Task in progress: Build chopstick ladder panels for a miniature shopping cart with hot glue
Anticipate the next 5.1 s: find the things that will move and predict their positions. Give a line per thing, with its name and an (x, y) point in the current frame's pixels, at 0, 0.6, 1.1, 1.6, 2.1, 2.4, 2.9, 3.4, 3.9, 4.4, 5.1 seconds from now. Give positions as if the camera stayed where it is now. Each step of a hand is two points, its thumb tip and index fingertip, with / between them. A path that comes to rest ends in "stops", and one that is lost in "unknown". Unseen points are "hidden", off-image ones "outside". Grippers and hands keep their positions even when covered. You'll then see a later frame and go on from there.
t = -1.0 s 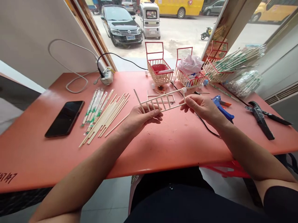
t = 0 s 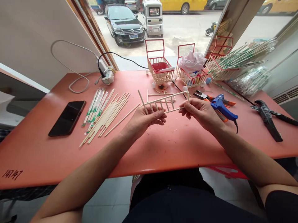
chopstick ladder panel: (165, 104) (165, 105) (166, 106) (166, 104) (167, 104) (166, 106) (166, 106) (164, 110) (163, 111) (167, 114) (172, 120)
left hand: (170, 111)/(164, 112) (152, 97)/(148, 98) (160, 112)/(159, 92) (162, 118)/(156, 92) (160, 116)/(160, 98) (158, 115)/(159, 99) (157, 115)/(160, 102) (162, 118)/(164, 102) (160, 116)/(163, 105) (163, 118)/(165, 108) (167, 123)/(171, 112)
right hand: (181, 102)/(179, 109) (180, 103)/(178, 112) (179, 105)/(177, 112) (181, 103)/(179, 109) (181, 104)/(180, 110) (180, 104)/(178, 111) (180, 105)/(177, 112) (177, 109)/(175, 115) (176, 110)/(175, 117) (176, 111)/(175, 115) (171, 118)/(175, 126)

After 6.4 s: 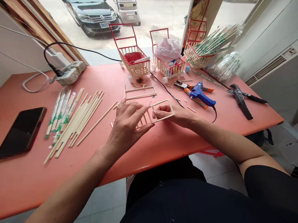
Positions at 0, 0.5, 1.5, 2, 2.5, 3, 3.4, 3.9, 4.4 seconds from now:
chopstick ladder panel: (152, 114) (152, 115) (152, 121) stops
left hand: (150, 118)/(151, 106) (152, 121)/(151, 109) (149, 114)/(148, 116) (155, 115)/(150, 115) (155, 115)/(150, 114) (155, 114)/(149, 115) (154, 114)/(152, 115) (153, 112)/(148, 111) (153, 111)/(151, 110)
right hand: (149, 116)/(156, 121) (150, 118)/(159, 121) (150, 124)/(158, 125) (151, 124)/(160, 125) (150, 122)/(158, 123) (148, 122)/(151, 123) (148, 123)/(152, 123) (148, 122)/(154, 123) (148, 120)/(152, 123)

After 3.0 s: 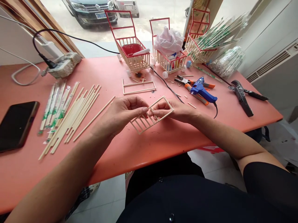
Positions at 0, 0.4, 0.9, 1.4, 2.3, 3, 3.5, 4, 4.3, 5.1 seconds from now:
chopstick ladder panel: (151, 115) (152, 115) (150, 115) (151, 114) (151, 115) (152, 110) (153, 105) (155, 104) stops
left hand: (156, 110)/(149, 110) (155, 109)/(152, 110) (153, 107)/(148, 106) (153, 107)/(151, 105) (154, 107)/(151, 106) (154, 104)/(152, 101) (158, 114)/(156, 115) (154, 111)/(160, 114) stops
right hand: (148, 118)/(151, 119) (148, 119)/(151, 119) (148, 117)/(154, 118) (148, 116)/(152, 118) (146, 115)/(152, 119) (148, 110)/(153, 116) (150, 107)/(154, 109) (152, 106)/(156, 108) (154, 102)/(155, 106) (156, 99)/(154, 108)

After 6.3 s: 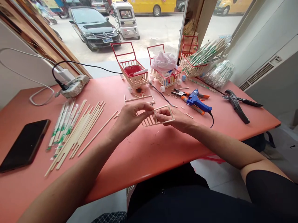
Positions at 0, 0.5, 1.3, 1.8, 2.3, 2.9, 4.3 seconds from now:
chopstick ladder panel: (156, 116) (154, 119) (153, 120) (151, 120) (151, 120) (152, 122) (149, 110)
left hand: (154, 111)/(154, 112) (153, 112)/(154, 115) (153, 114)/(152, 116) (153, 113)/(150, 116) (151, 113)/(150, 116) (152, 115)/(152, 118) (150, 107)/(144, 108)
right hand: (149, 118)/(159, 122) (149, 117)/(154, 122) (148, 119)/(154, 123) (148, 120)/(152, 122) (149, 120)/(154, 123) (148, 124)/(155, 124) (150, 111)/(156, 113)

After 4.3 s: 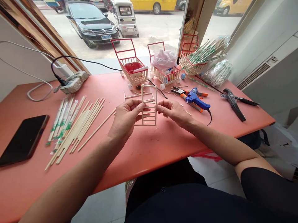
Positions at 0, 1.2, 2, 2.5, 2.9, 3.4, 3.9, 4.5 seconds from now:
chopstick ladder panel: (149, 107) (149, 111) (150, 110) (150, 111) (152, 112) stops
left hand: (151, 103)/(144, 104) (151, 106)/(153, 109) (137, 96)/(139, 96) (150, 108)/(147, 111) (150, 109)/(148, 111) (154, 110)/(151, 112) stops

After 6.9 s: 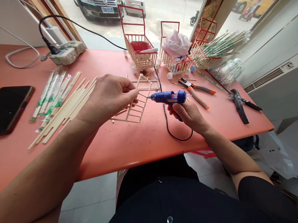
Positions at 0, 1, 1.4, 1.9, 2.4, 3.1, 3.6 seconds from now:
chopstick ladder panel: (138, 100) (138, 100) (138, 100) (139, 99) (141, 84) (138, 97) (138, 97)
blue hot glue gun: (171, 98) (172, 98) (172, 99) (175, 97) (216, 78) (188, 93) (186, 95)
left hand: (138, 93)/(137, 100) (138, 92)/(137, 100) (140, 92)/(137, 100) (139, 92)/(136, 99) (136, 82)/(140, 89) (135, 102)/(143, 109) (132, 106)/(141, 104)
right hand: (171, 101)/(169, 113) (171, 100)/(171, 112) (170, 101)/(171, 113) (174, 99)/(172, 110) (239, 78)/(199, 100) (192, 95)/(179, 109) (189, 96)/(180, 111)

